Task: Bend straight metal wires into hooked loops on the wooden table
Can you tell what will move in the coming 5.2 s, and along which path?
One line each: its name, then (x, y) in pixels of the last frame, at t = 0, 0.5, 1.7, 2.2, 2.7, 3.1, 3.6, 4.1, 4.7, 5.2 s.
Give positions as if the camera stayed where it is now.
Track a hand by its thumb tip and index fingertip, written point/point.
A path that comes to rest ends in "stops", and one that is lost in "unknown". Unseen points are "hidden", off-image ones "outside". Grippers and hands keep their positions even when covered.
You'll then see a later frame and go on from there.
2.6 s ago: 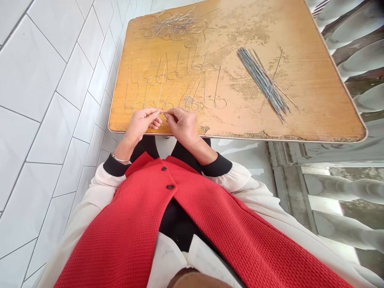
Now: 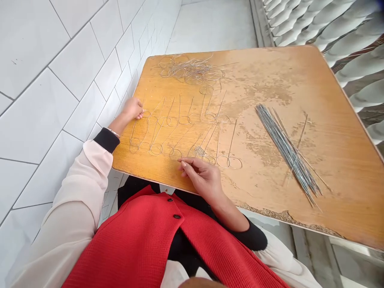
thin wire with looped end: (144, 102) (134, 105) (146, 101) stops
left hand: (145, 112)/(143, 106) (134, 107)/(133, 104) (151, 120)/(149, 108) (152, 119)/(149, 107) (154, 122)/(152, 110) (155, 124)/(153, 111) (190, 122)/(197, 106) (188, 124)/(198, 106) (189, 124)/(199, 106) (186, 127)/(193, 116)
right hand: (182, 162)/(177, 163) (181, 165)/(175, 166) (179, 166)/(172, 166) (177, 164)/(171, 164) (204, 131)/(198, 121) (198, 129)/(194, 123) (190, 122)/(191, 110) (194, 122)/(190, 112) (215, 112)/(207, 105) (208, 114)/(199, 108)

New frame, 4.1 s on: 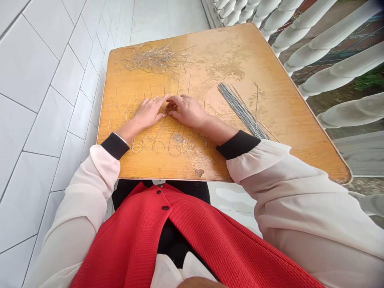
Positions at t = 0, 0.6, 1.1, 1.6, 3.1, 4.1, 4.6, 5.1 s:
thin wire with looped end: (170, 97) (170, 97) hidden hidden (164, 97) (166, 97) (175, 95) (175, 90)
left hand: (164, 115)/(168, 96) (165, 115)/(170, 95) (163, 118)/(166, 107) (158, 116)/(167, 99) (163, 99)/(161, 100) (164, 98)/(165, 97) (163, 114)/(170, 108) (171, 115)/(164, 109)
right hand: (168, 111)/(163, 103) (184, 99)/(176, 93) (179, 102)/(170, 97) (170, 113)/(163, 110) (163, 100)/(165, 102) (167, 97)/(164, 103) (174, 110)/(168, 112) (193, 97)/(182, 92)

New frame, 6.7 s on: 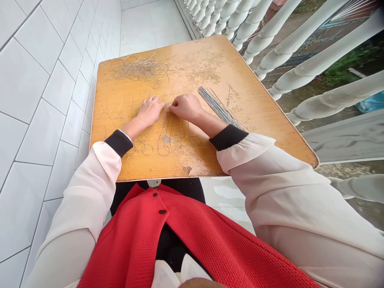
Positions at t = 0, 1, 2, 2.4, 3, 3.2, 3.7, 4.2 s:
thin wire with looped end: (166, 104) (165, 101) (156, 98) (157, 98) (156, 93) (156, 92) (155, 98) (155, 98)
left hand: (158, 108)/(165, 108) (158, 115)/(159, 115) (159, 118)/(160, 118) (160, 119)/(161, 119) (160, 114)/(160, 113) (156, 111)/(157, 107) (152, 117)/(154, 109) (124, 125)/(127, 114)

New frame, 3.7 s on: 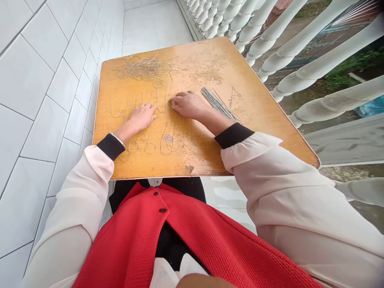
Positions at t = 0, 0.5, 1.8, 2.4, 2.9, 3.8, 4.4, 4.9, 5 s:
thin wire with looped end: hidden (174, 92) (173, 89) (174, 99) (177, 100) (175, 87) (173, 82) stops
left hand: (154, 116)/(155, 108) (126, 123)/(129, 112) (176, 112)/(185, 109) (177, 118)/(183, 112) (172, 98)/(174, 101) unknown
right hand: (173, 104)/(168, 101) (200, 99)/(190, 95) (183, 100)/(179, 104) (185, 98)/(182, 101) (184, 99)/(181, 100) (184, 98)/(180, 98) (188, 95)/(181, 96) stops

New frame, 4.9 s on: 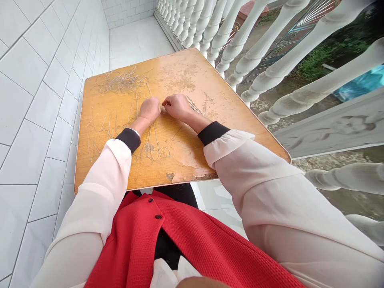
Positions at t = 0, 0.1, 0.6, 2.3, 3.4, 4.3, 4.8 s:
thin wire with looped end: (151, 95) (150, 95) (152, 97) (154, 106) stops
right hand: (168, 106)/(161, 106) (168, 105)/(161, 106) (166, 107)/(162, 106) (170, 110)/(165, 112) (161, 151)/(155, 137) (137, 181)/(129, 164) (149, 170)/(146, 154)

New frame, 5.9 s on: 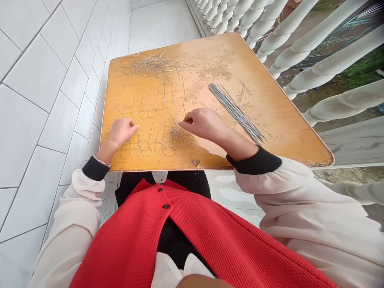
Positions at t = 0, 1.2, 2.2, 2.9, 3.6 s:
thin wire with looped end: (185, 120) (185, 127) (181, 119) (183, 126) (185, 132)
left hand: (137, 126)/(133, 129) (174, 144)/(181, 134) (179, 144)/(178, 126) (125, 139)/(116, 127) (129, 132)/(121, 119)
right hand: (182, 121)/(184, 126) (190, 126)/(182, 122) (181, 132)/(177, 131) (178, 130)/(170, 122) (174, 127)/(167, 121)

